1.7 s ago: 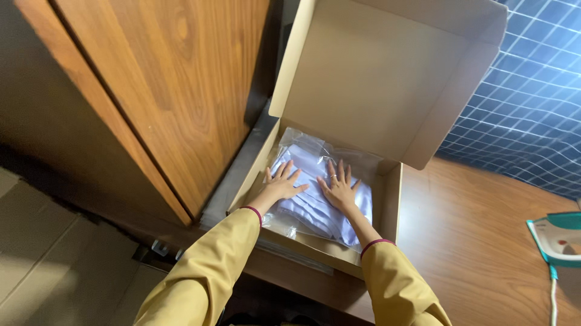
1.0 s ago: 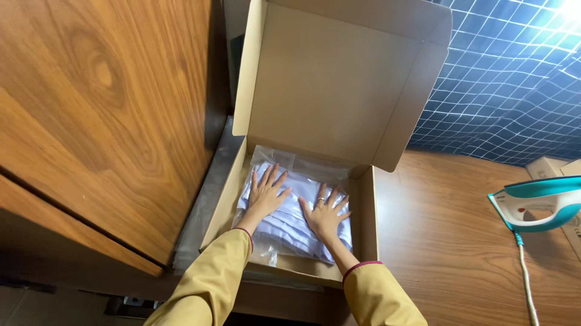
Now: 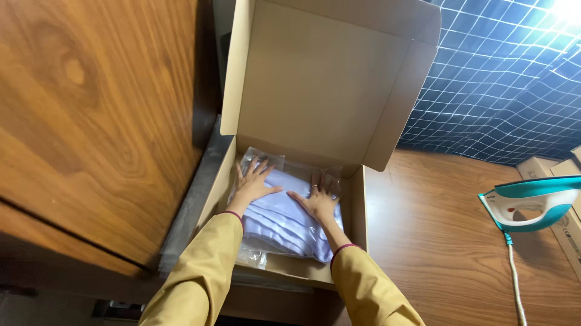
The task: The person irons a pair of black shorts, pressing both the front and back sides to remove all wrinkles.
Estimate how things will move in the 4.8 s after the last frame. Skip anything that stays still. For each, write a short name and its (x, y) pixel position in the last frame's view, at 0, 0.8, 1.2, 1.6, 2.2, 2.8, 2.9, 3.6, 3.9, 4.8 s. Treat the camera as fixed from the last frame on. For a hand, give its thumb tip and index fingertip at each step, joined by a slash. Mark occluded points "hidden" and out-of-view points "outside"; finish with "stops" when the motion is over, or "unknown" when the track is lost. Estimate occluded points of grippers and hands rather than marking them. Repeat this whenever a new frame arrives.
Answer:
cardboard mailer box: (290, 181) (290, 181) (293, 192) (294, 190) (301, 184) (296, 181) (295, 184) (296, 216) (301, 212) (301, 224)
left hand: (282, 188)/(274, 168) (261, 233)/(263, 187) (250, 195)/(234, 177) (246, 195)/(246, 180) (236, 126)/(223, 129) (241, 141)/(238, 136) (239, 157)/(238, 140) (239, 163)/(234, 144) (239, 160)/(234, 149) (228, 236)/(221, 214)
right hand: (288, 191)/(313, 174) (303, 254)/(308, 205) (348, 205)/(355, 186) (361, 213)/(358, 186) (374, 156)/(385, 149) (367, 171)/(368, 156) (369, 175)/(367, 160) (360, 182)/(365, 161) (361, 179)/(366, 162) (375, 254)/(378, 239)

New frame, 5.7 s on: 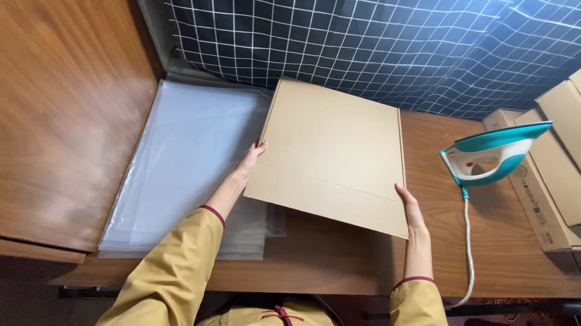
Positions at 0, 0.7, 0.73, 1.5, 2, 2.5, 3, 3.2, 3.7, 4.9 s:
cardboard mailer box: (331, 156) (337, 153) (337, 153) (338, 155) (348, 148) (351, 138) (351, 148) (351, 160) (249, 275) outside
left hand: (268, 142)/(262, 136) (275, 152)/(262, 167) (277, 153)/(262, 169) (280, 157)/(264, 164) (293, 180)/(283, 159) (293, 178)/(283, 152) (298, 151)/(289, 160) (290, 169)/(292, 176) outside outside
right hand: (393, 185)/(387, 186) (399, 178)/(397, 187) (399, 177)/(397, 186) (400, 180)/(397, 182) (399, 194)/(408, 180) (393, 192)/(418, 175) (416, 170)/(409, 175) (415, 193)/(408, 192) (357, 270)/(349, 263) outside

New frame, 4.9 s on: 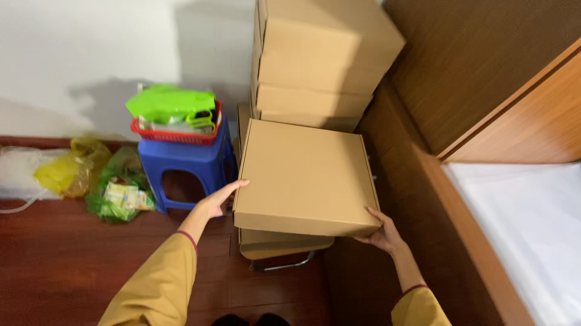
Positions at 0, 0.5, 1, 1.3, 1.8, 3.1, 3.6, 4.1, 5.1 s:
cardboard mailer box: (306, 178) (290, 203) (306, 193) (306, 193) (306, 193) (306, 193) hidden hidden hidden
left hand: (250, 183)/(247, 196) (255, 207)/(246, 211) (296, 140)/(296, 142) (291, 57)/(289, 62) (426, 90)/(422, 99) unknown
right hand: (370, 208)/(362, 214) (339, 216)/(344, 216) (373, 174)/(365, 170) (442, 137)/(429, 135) (496, 138)/(486, 133) unknown

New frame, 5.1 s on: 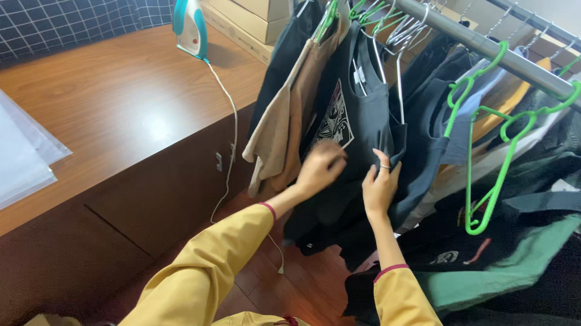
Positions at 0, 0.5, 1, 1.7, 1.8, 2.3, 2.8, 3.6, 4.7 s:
black shorts: (283, 68) (283, 68) (283, 68) (283, 68) (283, 68) (283, 68) (270, 41) (214, 40) (77, 115)
black lettered shirt on white hanger: (395, 149) (381, 144) (364, 137) (364, 137) (364, 137) (364, 137) (364, 137) (364, 137) hidden
dark shirt with square graphic on white hanger: (354, 131) (355, 128) (347, 112) (347, 112) (347, 112) (347, 112) (347, 112) (347, 112) hidden
beige top on hanger: (275, 127) (306, 115) (305, 109) (287, 122) (287, 122) (283, 122) (286, 101) (225, 108) hidden
brown top on green hanger: (301, 113) (325, 115) (326, 117) (304, 118) (305, 118) (300, 120) (298, 118) (247, 120) hidden
left hand: (343, 160)/(344, 157) (322, 134)/(319, 131) (322, 152)/(319, 155) (308, 90)/(302, 89) (301, 90)/(295, 90) (291, 99)/(289, 96) (260, 48)/(254, 48) (190, 52)/(194, 59) outside
right hand: (373, 165)/(376, 149) (356, 157)/(360, 143) (325, 129)/(339, 118) (310, 87)/(320, 70) (312, 89)/(321, 70) (294, 69)/(292, 54) (310, 69)/(302, 64) (214, 52)/(229, 34) (148, 137)/(152, 128)

